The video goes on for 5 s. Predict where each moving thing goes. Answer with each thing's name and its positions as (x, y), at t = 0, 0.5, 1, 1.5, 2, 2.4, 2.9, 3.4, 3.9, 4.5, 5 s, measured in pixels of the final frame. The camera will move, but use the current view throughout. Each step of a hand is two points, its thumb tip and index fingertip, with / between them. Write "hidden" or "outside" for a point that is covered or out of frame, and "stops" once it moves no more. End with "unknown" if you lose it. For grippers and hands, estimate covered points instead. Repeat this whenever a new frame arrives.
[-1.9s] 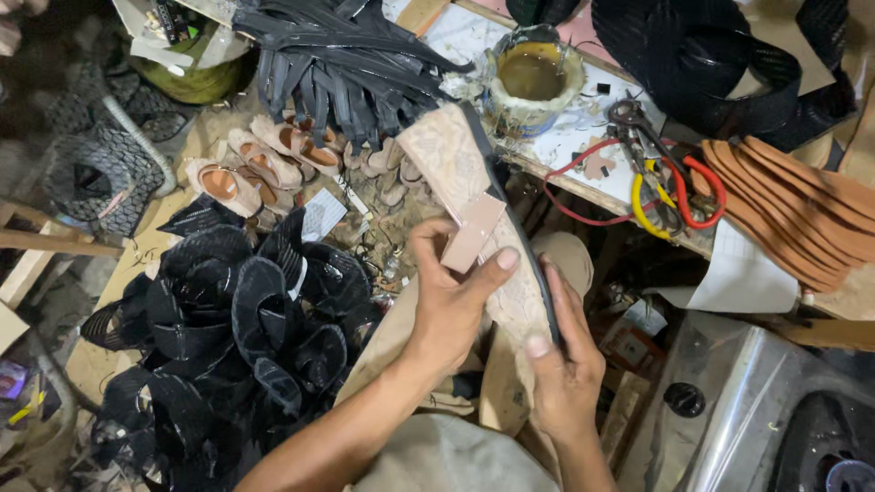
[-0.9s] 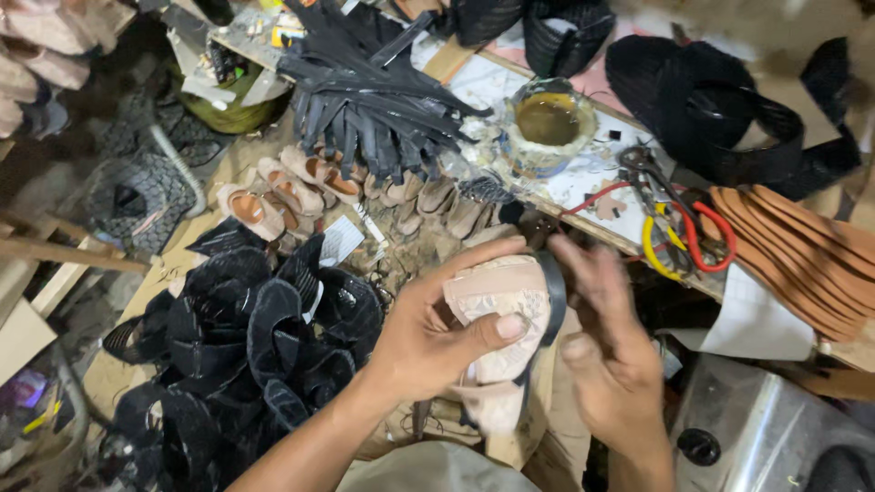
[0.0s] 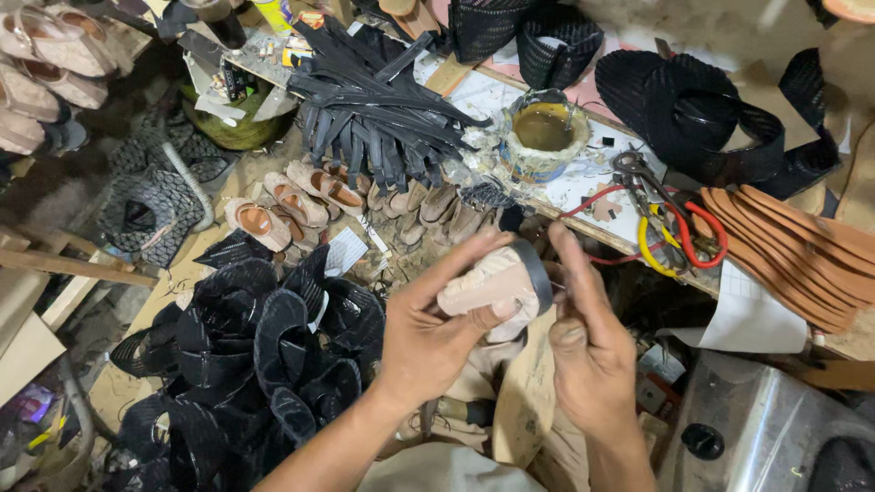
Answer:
beige lace flat shoe with buckle strap: (495, 290) (505, 236) (482, 182) (469, 234) (472, 260) (458, 205) (470, 224) (546, 238) (558, 312) (499, 261) (507, 339)
left hand: (508, 314)/(496, 246) (470, 284)/(495, 274) (523, 308)/(517, 288) (522, 316)/(530, 313) (510, 309)/(518, 293) (516, 300)/(514, 288) (513, 300)/(518, 285) (503, 362)/(523, 320) (496, 270)/(488, 186) (453, 236)/(510, 233) (469, 283)/(504, 289)
right hand: (550, 320)/(562, 246) (538, 362)/(537, 339) (531, 338)/(547, 297) (554, 328)/(560, 300) (540, 350)/(573, 303) (530, 345)/(545, 308) (538, 343)/(554, 311) (585, 338)/(579, 302) (580, 380)/(585, 328) (507, 386)/(531, 355) (581, 280)/(618, 231)

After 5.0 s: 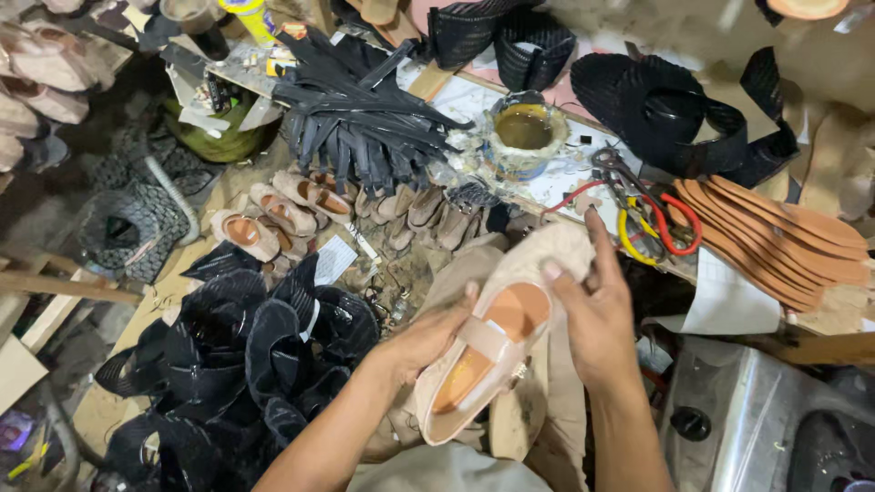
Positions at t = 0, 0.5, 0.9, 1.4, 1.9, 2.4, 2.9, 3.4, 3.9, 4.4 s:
beige lace flat shoe with buckle strap: (499, 332) (456, 282) (428, 301) (455, 280) (479, 279) (508, 323) (514, 328) (501, 306) (490, 281) (490, 279)
left hand: (459, 280)/(494, 285) (389, 225)/(465, 220) (413, 239)/(471, 222) (357, 205)/(423, 187) (451, 234)/(439, 199) (459, 227)/(462, 192) (467, 245)/(469, 200) (486, 275)/(457, 195) (461, 251)/(431, 188) (445, 254)/(428, 192)
right hand: (566, 270)/(599, 221) (517, 352)/(515, 312) (489, 366)/(510, 289) (493, 368)/(507, 299) (542, 318)/(536, 273) (570, 329)/(488, 286) (572, 354)/(491, 311) (507, 367)/(543, 299) (522, 334)/(541, 303) (513, 332)/(500, 321)

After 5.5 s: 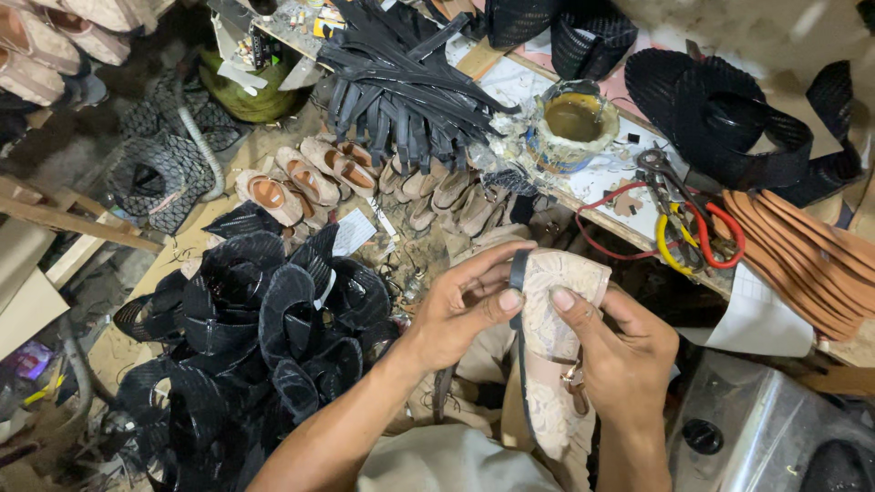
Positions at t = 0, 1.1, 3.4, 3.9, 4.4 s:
beige lace flat shoe with buckle strap: (555, 344) (484, 233) (239, 223) (171, 141) outside
left hand: (517, 301)/(530, 246) (438, 219)/(508, 227) (241, 255)/(242, 246) (166, 162)/(175, 155) (324, 194)/(333, 189)
right hand: (561, 298)/(561, 279) (517, 314)/(501, 302) unknown

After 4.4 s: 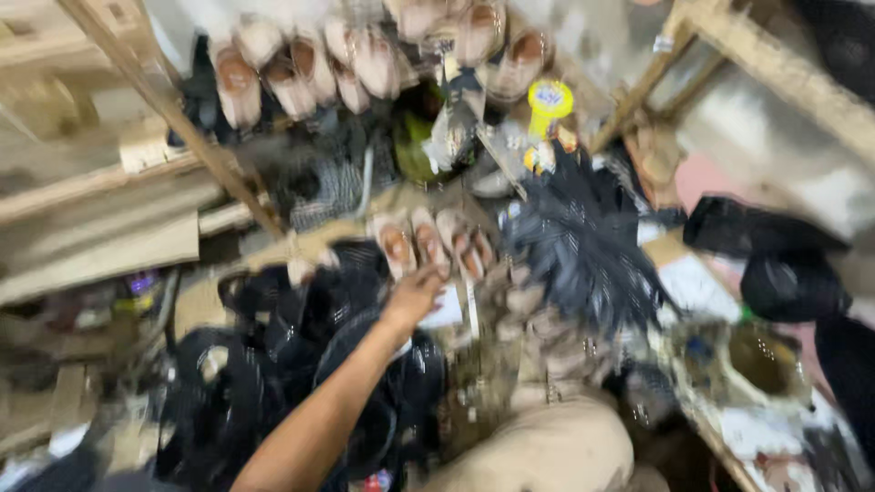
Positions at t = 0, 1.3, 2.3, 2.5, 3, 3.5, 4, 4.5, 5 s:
wooden shoe last: hidden outside outside outside outside (519, 487) outside hidden hidden
left hand: (441, 275)/(450, 273) outside (564, 371)/(555, 372) (612, 289)/(597, 291) (639, 183)/(648, 146) (683, 196)/(686, 181) outside outside outside
right hand: (588, 454)/(595, 437) (554, 488)/(559, 476) outside outside outside outside/(571, 468) outside outside outside

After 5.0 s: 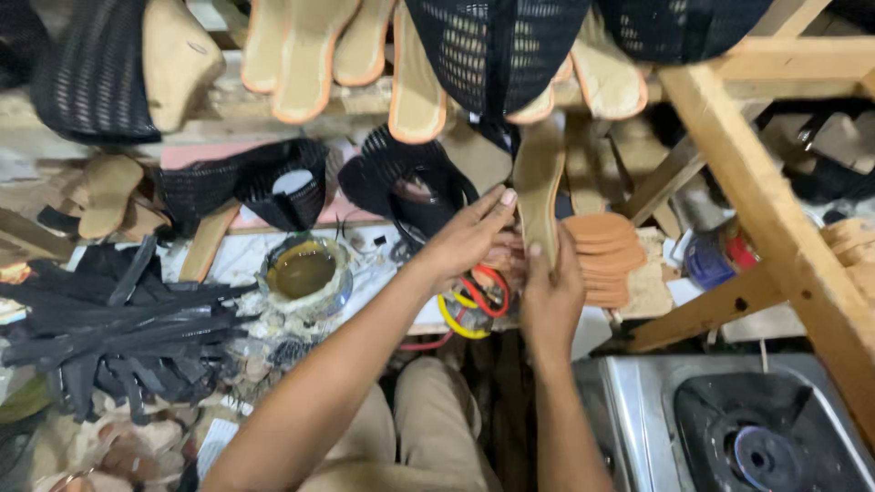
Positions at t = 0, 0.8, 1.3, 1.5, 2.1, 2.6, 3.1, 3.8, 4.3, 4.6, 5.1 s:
wooden shoe last: hidden (383, 491) (371, 442) (352, 483) (377, 448) (390, 458) (405, 444) (401, 423) (398, 429) (390, 436) (398, 439)
tan insole with orange edge: (539, 191) (362, 345) (359, 404) (384, 397) (453, 379) (416, 417) (435, 427) (432, 426) (430, 428) (425, 428) (428, 417)
left hand: (510, 197)/(513, 191) (334, 317)/(387, 311) (327, 396)/(383, 362) (401, 418)/(379, 356) (369, 437)/(356, 373) (374, 448)/(351, 399) (384, 429)/(374, 408) (379, 432)/(370, 411) (378, 432)/(370, 412) (370, 430)/(365, 411) (370, 418)/(361, 398)
right hand: (533, 250)/(546, 222) (435, 452)/(419, 420) (424, 459)/(422, 409) (430, 446)/(447, 389) (442, 408)/(446, 356) (399, 450)/(390, 394) (436, 286)/(439, 256) (435, 279)/(429, 253) (426, 247)/(418, 241) (435, 246)/(424, 240) (420, 241)/(424, 237)

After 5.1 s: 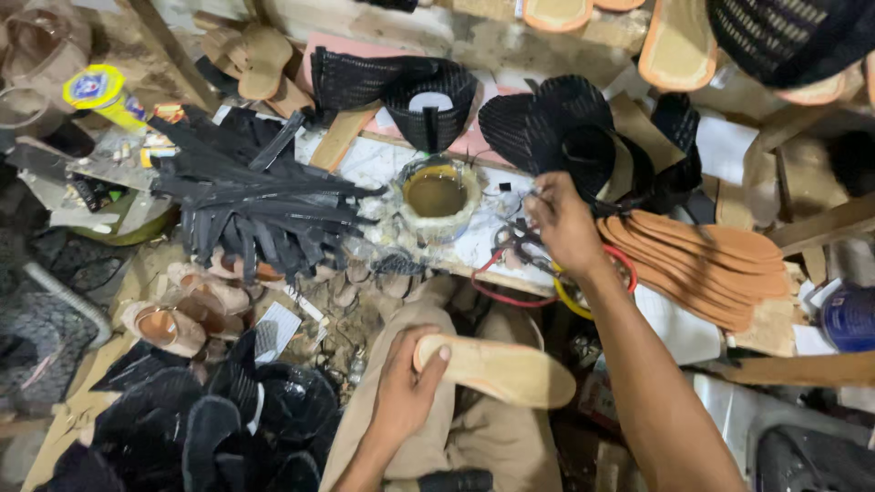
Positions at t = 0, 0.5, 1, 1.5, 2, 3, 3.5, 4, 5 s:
hammer with black taped handle: (448, 482) (448, 482) (448, 482) (448, 482) (448, 482) (448, 482) (486, 477) (506, 396) (480, 387)
left hand: (441, 351)/(435, 330) (444, 344)/(438, 322) (443, 346)/(438, 324) (446, 352)/(440, 331) (444, 349)/(441, 326) (455, 345)/(452, 335) (444, 347)/(441, 337) (440, 348)/(442, 337) (443, 344)/(421, 325)
right hand: (530, 201)/(532, 199) (540, 361)/(531, 341) (501, 359)/(503, 352) (483, 346)/(486, 342) (483, 349)/(478, 329) (432, 471)/(434, 443) (481, 491)/(472, 458) (492, 418)/(507, 371) (486, 411)/(500, 362)

